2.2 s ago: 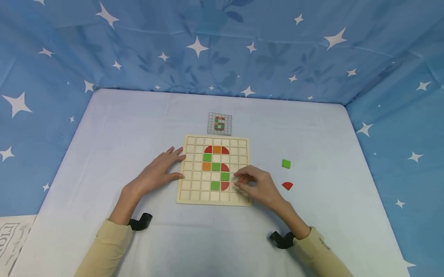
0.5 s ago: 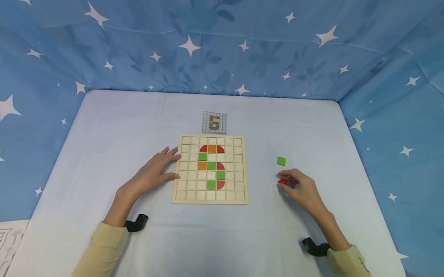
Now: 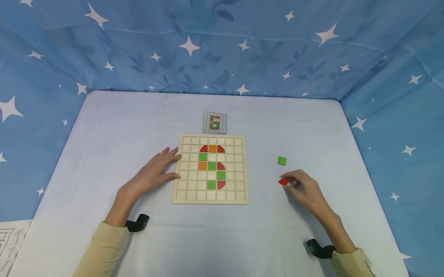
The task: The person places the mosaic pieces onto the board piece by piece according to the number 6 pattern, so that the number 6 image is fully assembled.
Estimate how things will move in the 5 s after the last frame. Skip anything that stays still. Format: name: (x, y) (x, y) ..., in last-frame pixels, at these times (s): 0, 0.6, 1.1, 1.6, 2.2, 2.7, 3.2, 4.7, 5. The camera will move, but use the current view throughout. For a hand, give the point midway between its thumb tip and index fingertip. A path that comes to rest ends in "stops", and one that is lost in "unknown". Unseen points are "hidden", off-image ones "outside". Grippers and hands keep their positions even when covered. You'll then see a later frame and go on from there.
red quarter-circle mosaic piece: (283, 182) (284, 182) (283, 181) (276, 178) (259, 175) (249, 174) (238, 173) (216, 172) (212, 174)
right hand: (289, 184) (287, 185) (285, 184) (279, 181) (263, 177) (252, 176) (240, 175) (217, 173) (212, 174)

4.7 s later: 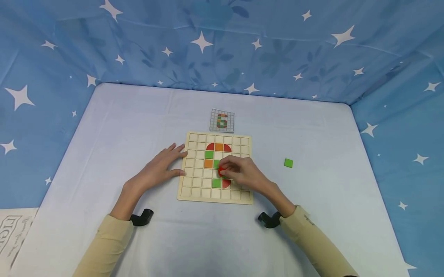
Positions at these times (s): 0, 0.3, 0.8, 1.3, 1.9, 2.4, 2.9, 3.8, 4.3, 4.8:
red quarter-circle mosaic piece: (222, 171) (217, 173) (209, 176) (206, 179) stops
right hand: (223, 172) (218, 173) (210, 178) (207, 180) (207, 180) (207, 181) (209, 183) (236, 173) (263, 170) (285, 164)

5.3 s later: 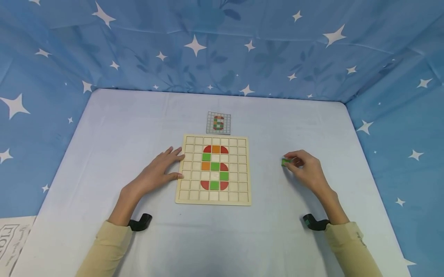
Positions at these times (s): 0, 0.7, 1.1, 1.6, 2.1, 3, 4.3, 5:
green square mosaic piece: (286, 162) (286, 162) (287, 161) (285, 162) (277, 164) (261, 165) (222, 172) (206, 174)
right hand: (290, 162) (290, 164) (289, 162) (289, 161) (283, 162) (266, 164) (227, 171) (210, 173)

